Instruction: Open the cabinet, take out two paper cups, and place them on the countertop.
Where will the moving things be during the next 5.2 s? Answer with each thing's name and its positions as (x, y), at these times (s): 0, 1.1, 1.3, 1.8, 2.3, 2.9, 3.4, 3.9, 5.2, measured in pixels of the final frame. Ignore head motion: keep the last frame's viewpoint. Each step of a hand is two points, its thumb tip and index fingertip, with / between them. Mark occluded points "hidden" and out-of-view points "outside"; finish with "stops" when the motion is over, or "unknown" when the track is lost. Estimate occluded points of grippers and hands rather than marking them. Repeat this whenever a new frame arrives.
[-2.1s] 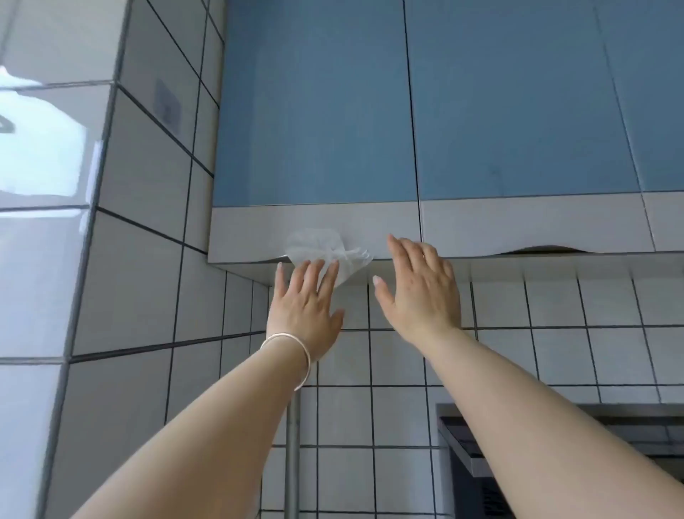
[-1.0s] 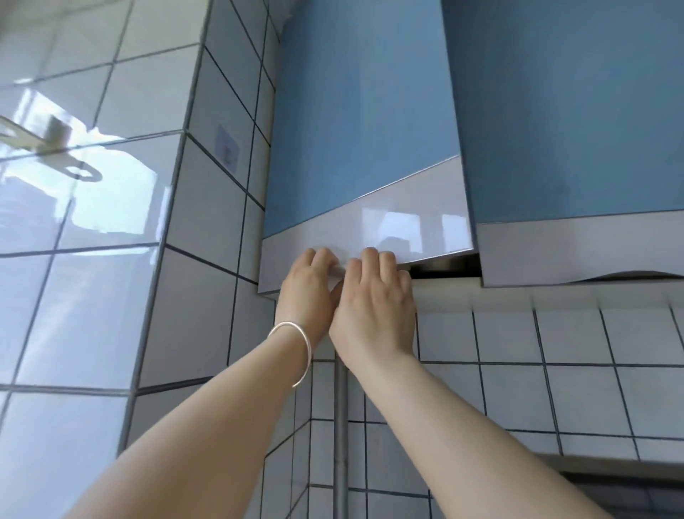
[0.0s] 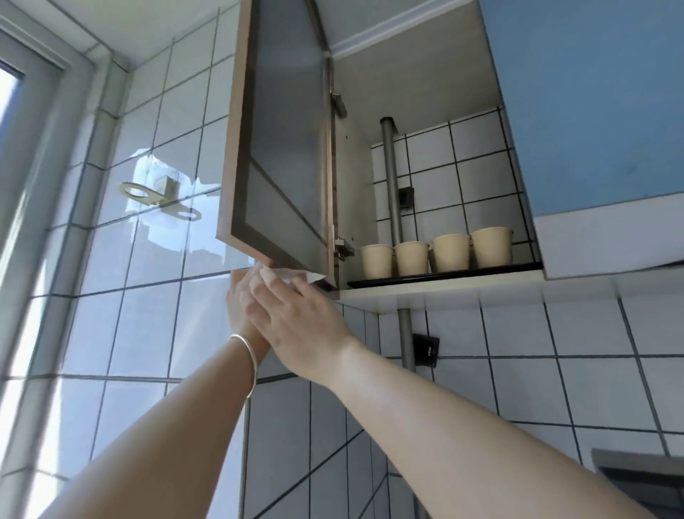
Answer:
blue cabinet door: (283, 128) (250, 175) (250, 175) (250, 175) (250, 175) (250, 175) (250, 175) (250, 175) hidden
tan paper cup: (377, 261) (377, 261) (377, 261) (377, 261) (375, 262) (371, 241) (373, 255) (302, 434) hidden
tan paper cup: (411, 258) (411, 258) (411, 258) (411, 258) (404, 261) (406, 243) (419, 251) (378, 429) hidden
left hand: (268, 282)/(293, 286) (327, 313)/(327, 309) (374, 311)/(371, 312) (386, 253)/(367, 244) (394, 264)/(349, 241) (389, 232)/(346, 217) (396, 243)/(377, 237) (341, 417)/(302, 397) unknown
right hand: (275, 314)/(255, 292) (339, 302)/(341, 266) (394, 307)/(405, 282) (416, 265)/(426, 247) (403, 265)/(416, 260) (389, 240)/(409, 235) (394, 245)/(406, 245) (362, 413)/(369, 406) unknown

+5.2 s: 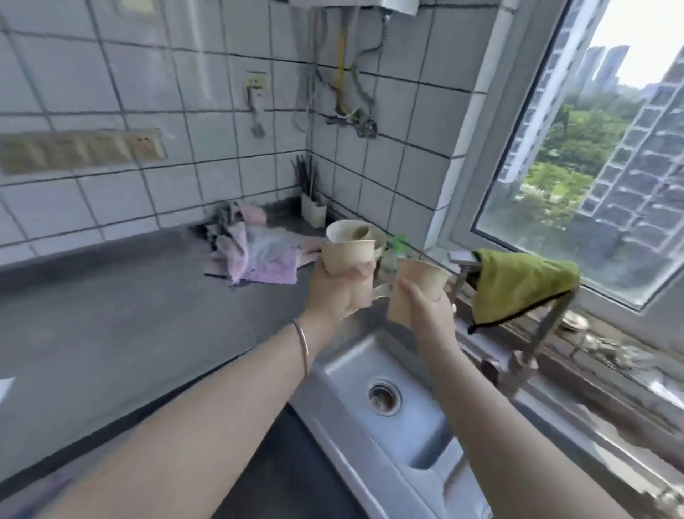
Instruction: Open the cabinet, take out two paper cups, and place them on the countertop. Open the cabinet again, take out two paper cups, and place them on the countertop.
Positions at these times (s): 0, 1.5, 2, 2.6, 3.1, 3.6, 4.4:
tan paper cup: (349, 272) outside outside outside outside outside hidden
tan paper cup: (416, 291) (37, 257) (47, 260) (43, 261) (42, 263) (42, 263) hidden
left hand: (373, 265)/(358, 257) (10, 262)/outside (25, 278)/outside (29, 284)/outside (10, 294)/outside (93, 270)/(85, 274) (389, 495)/(398, 463)
right hand: (397, 278)/(406, 280) (23, 263)/(43, 261) (39, 277)/(60, 262) (38, 279)/(61, 264) (79, 287)/(93, 279) (116, 270)/(143, 265) outside

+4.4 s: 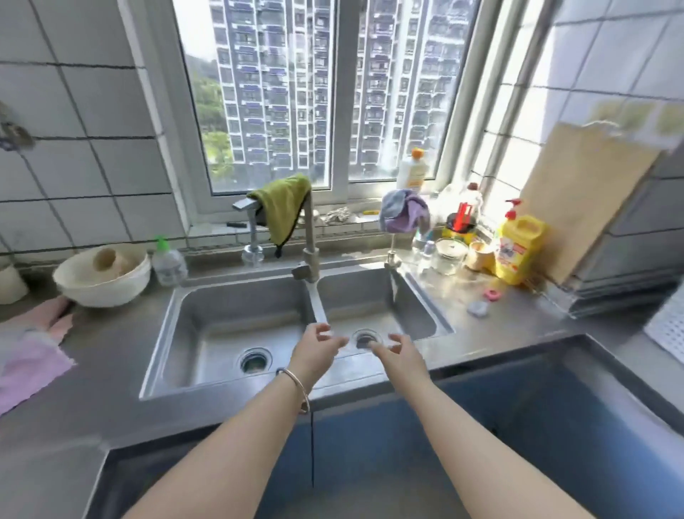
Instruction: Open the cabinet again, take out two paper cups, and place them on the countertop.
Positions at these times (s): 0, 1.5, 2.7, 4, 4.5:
left hand: (347, 336)/(333, 328) outside outside outside outside
right hand: (370, 343)/(385, 337) outside outside outside outside

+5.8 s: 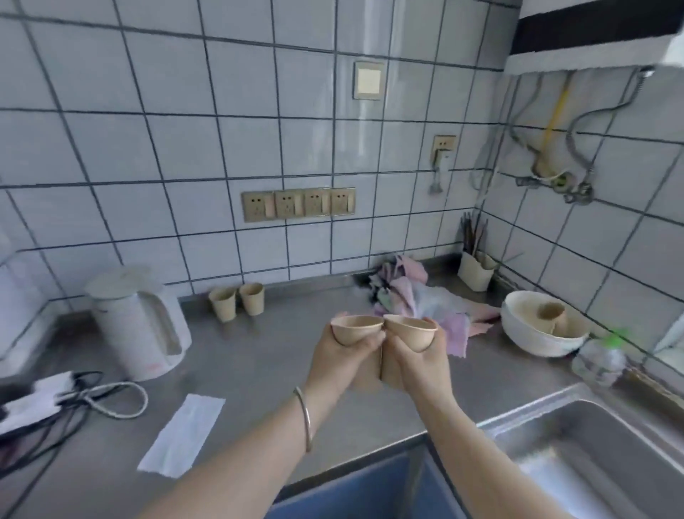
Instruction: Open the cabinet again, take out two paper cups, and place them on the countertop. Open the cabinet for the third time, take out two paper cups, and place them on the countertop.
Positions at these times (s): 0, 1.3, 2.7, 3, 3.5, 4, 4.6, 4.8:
tan paper cup: (358, 349) (285, 290) (281, 292) (281, 292) (281, 292) hidden hidden hidden
tan paper cup: (405, 349) (309, 288) (308, 288) (308, 288) (308, 288) hidden hidden hidden
left hand: (382, 335)/(360, 314) (298, 286)/(284, 280) (299, 304)/(270, 296) (295, 320)/(271, 314) (337, 344)/(328, 334) outside/(580, 512) unknown
right hand: (380, 336)/(404, 323) (295, 283)/(305, 284) (308, 306)/(324, 296) (318, 313)/(329, 308) (363, 354)/(370, 357) outside unknown

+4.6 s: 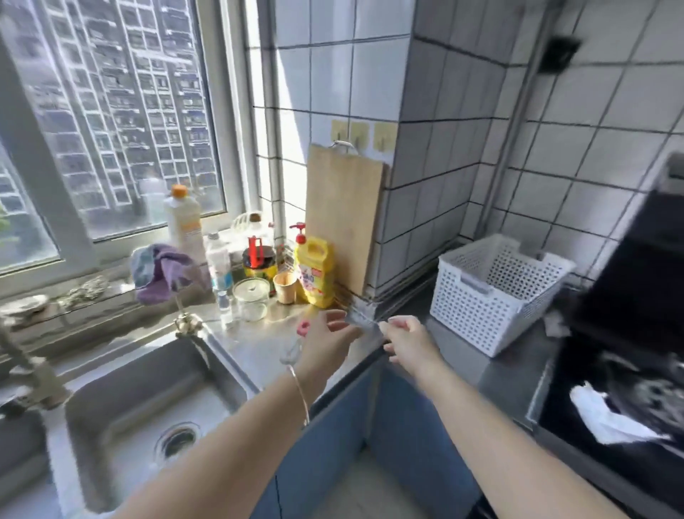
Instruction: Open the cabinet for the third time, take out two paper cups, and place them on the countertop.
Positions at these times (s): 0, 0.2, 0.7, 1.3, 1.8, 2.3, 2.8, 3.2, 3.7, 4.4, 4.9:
left hand: (363, 324)/(348, 312) (424, 259)/(414, 251) (517, 123)/(511, 122) outside outside outside outside outside outside outside outside
right hand: (379, 321)/(383, 320) (436, 260)/(439, 262) (544, 113)/(548, 121) outside outside outside outside outside outside outside outside

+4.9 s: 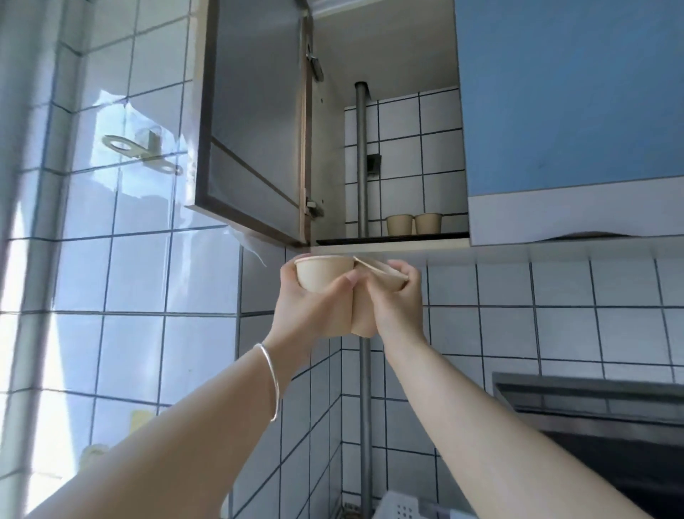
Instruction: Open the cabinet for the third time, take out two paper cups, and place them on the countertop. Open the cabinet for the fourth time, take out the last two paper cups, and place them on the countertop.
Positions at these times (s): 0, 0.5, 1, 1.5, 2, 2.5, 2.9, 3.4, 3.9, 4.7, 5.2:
tan paper cup: (325, 293) outside hidden hidden hidden hidden hidden hidden hidden hidden hidden
tan paper cup: (375, 296) outside hidden hidden hidden hidden hidden hidden hidden hidden hidden
left hand: (352, 269)/(317, 254) outside unknown
right hand: (356, 266)/(386, 258) outside/(238, 482) unknown

